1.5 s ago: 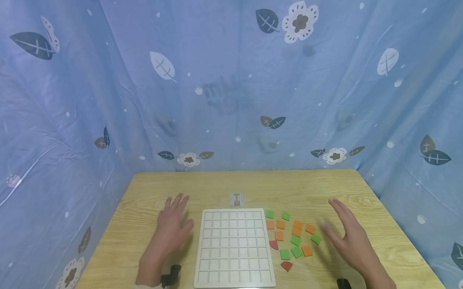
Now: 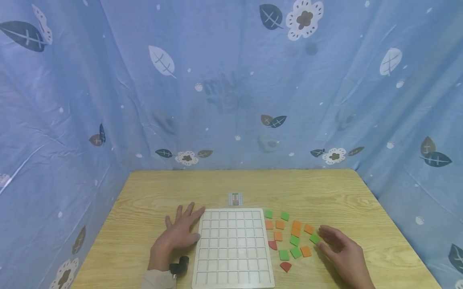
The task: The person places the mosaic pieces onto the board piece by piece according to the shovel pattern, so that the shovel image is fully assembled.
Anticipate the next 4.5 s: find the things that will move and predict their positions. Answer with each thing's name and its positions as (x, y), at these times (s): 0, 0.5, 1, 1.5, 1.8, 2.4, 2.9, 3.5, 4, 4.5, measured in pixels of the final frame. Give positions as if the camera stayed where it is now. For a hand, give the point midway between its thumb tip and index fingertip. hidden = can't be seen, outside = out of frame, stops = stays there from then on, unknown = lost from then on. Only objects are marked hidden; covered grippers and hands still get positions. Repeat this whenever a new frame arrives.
green square tile: (315, 238) (315, 239) (315, 239) (317, 238) (318, 237) (301, 215) (276, 202) (244, 196) (229, 204) (224, 213)
right hand: (320, 237) (319, 239) (319, 239) (321, 239) (323, 237) (306, 216) (280, 201) (248, 196) (231, 204) (226, 212)

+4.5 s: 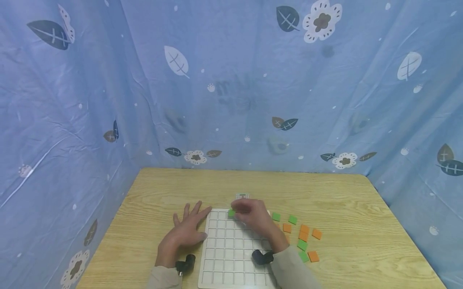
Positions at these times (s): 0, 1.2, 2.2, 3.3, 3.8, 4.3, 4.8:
right hand: (234, 213) (232, 213) (292, 224) (326, 228) (323, 232) stops

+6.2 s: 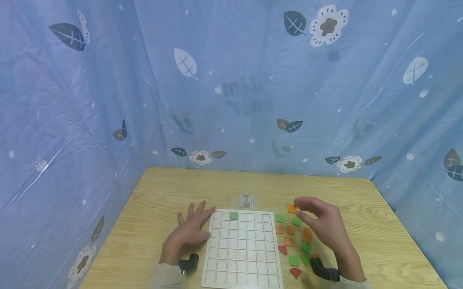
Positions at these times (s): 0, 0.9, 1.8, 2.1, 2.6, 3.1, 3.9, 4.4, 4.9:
orange square tile: (292, 209) (254, 215) (243, 224) stops
right hand: (297, 209) (257, 215) (246, 224) (245, 224) (245, 223) (250, 220) (288, 210) (310, 206) (308, 210)

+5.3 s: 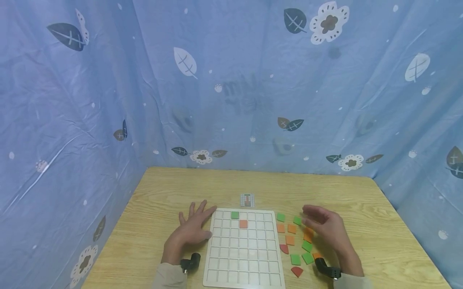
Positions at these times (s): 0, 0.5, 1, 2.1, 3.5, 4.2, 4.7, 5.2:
green square tile: (297, 221) (297, 221) (298, 220) (299, 213) (258, 202) (247, 211) (244, 215) (242, 215)
right hand: (305, 215) (302, 218) (301, 220) (305, 212) (262, 202) (249, 211) (246, 215) (244, 215)

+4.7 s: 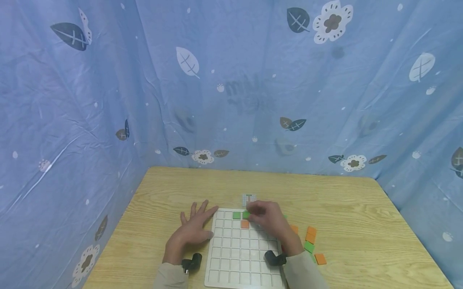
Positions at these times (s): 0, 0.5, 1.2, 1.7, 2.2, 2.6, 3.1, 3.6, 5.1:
green square tile: (283, 218) (283, 218) (283, 218) (283, 218) (283, 218) (283, 218) (283, 218) (282, 217) (278, 206)
right hand: (248, 215) (246, 215) (255, 210) (281, 209) (295, 211) (293, 214) (287, 216) (287, 217) (281, 206)

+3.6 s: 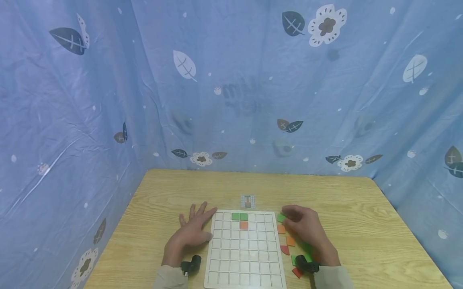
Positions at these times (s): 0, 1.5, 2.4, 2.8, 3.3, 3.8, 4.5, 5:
green square tile: (281, 218) (276, 207) (258, 208) (255, 212) (252, 215) stops
right hand: (285, 217) (280, 207) (262, 208) (258, 211) (255, 215) (254, 216) (259, 213) (287, 212)

